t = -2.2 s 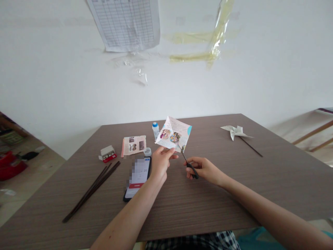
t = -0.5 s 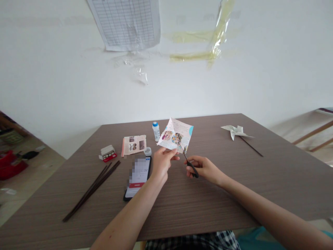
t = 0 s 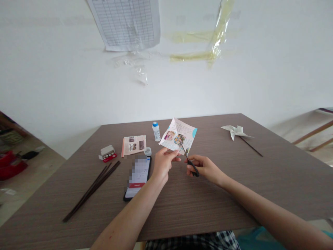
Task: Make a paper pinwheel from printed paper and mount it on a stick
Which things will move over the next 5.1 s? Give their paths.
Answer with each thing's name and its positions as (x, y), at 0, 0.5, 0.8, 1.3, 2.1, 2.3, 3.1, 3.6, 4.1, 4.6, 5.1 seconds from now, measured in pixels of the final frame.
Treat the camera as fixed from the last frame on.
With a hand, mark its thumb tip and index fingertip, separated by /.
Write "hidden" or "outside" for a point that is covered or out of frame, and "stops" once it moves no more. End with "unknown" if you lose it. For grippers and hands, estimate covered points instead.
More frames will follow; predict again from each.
printed paper square with blue corner: (178, 135) (177, 136) (179, 136) (179, 136) (179, 136) (179, 136) (178, 136) (178, 137) (178, 146) (184, 149) (186, 146)
black-handled scissors: (188, 160) (189, 162) (189, 160) (189, 160) (189, 160) (189, 160) (189, 160) (189, 161) (203, 144) (201, 150) (200, 148)
right hand: (182, 170)/(184, 165) (182, 169)/(184, 164) (182, 169)/(184, 164) (182, 169)/(184, 164) (183, 169)/(184, 164) (183, 168)/(184, 165) (183, 170)/(185, 166) (183, 170)/(185, 165) (198, 147)/(198, 145) (195, 153)/(196, 149) (192, 154)/(195, 148)

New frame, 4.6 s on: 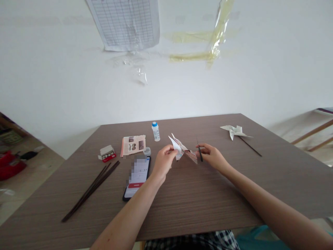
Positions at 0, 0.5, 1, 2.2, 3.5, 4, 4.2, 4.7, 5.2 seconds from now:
printed paper square with blue corner: (183, 149) (185, 146) (189, 141) (183, 140) (167, 132) stops
black-handled scissors: (200, 150) (199, 148) (206, 142) (199, 146) (187, 163) stops
left hand: (180, 150)/(179, 153) (182, 148)/(179, 152) (184, 146)/(179, 151) (188, 155)/(184, 156) (174, 144)/(168, 149) stops
right hand: (194, 153)/(195, 148) (191, 153)/(194, 148) (196, 146)/(201, 142) (190, 150)/(196, 145) (181, 169)/(184, 167) stops

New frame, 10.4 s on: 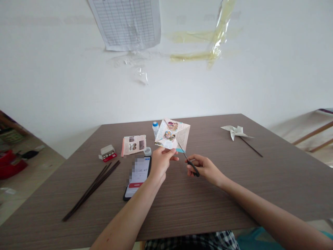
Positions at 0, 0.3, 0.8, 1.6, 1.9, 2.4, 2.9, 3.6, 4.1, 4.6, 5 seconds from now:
printed paper square with blue corner: (173, 134) (174, 134) (175, 133) (175, 134) (175, 134) (175, 135) (177, 135) (176, 136) (172, 136) (174, 146) (180, 153)
black-handled scissors: (188, 160) (188, 160) (188, 162) (187, 161) (188, 161) (187, 160) (188, 160) (187, 160) (188, 162) (200, 148) (201, 148)
left hand: (179, 148)/(174, 150) (178, 148)/(174, 150) (178, 143)/(172, 150) (178, 144)/(172, 149) (177, 145)/(173, 149) (178, 145)/(173, 150) (179, 146)/(174, 151) (178, 145)/(174, 150) (176, 142)/(171, 149) (176, 148)/(174, 150) (181, 156)/(180, 158)
right hand: (182, 168)/(185, 164) (181, 169)/(185, 164) (181, 169)/(185, 165) (180, 169)/(184, 164) (180, 168)/(184, 163) (180, 168)/(185, 163) (180, 166)/(184, 162) (181, 167)/(184, 163) (182, 169)/(185, 166) (194, 153)/(195, 150) (197, 152)/(198, 147)

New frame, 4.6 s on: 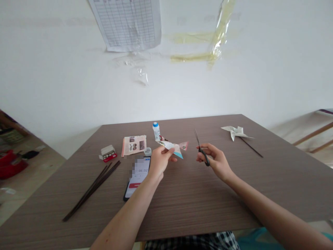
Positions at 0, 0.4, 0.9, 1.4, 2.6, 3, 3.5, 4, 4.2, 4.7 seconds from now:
printed paper square with blue corner: (174, 146) (180, 153) (182, 157) (185, 155) (188, 140) (184, 141) (183, 141) (173, 135) (171, 132) (170, 133)
black-handled scissors: (200, 149) (201, 148) (194, 151) (196, 150) (202, 147) (197, 150) (196, 149) (193, 154) (191, 156) (187, 162)
left hand: (176, 148)/(174, 150) (181, 156)/(180, 158) (172, 160)/(173, 162) (173, 158)/(173, 162) (183, 153)/(182, 156) (186, 152)/(181, 154) (185, 154)/(181, 157) (177, 146)/(173, 149) (175, 145)/(171, 148) (175, 144)/(170, 147)
right hand: (195, 153)/(195, 150) (197, 152)/(198, 147) (197, 159)/(194, 153) (198, 157)/(195, 151) (194, 150)/(200, 145) (187, 154)/(194, 149) (187, 154)/(194, 149) (186, 158)/(190, 154) (184, 160)/(186, 159) (182, 168)/(182, 165)

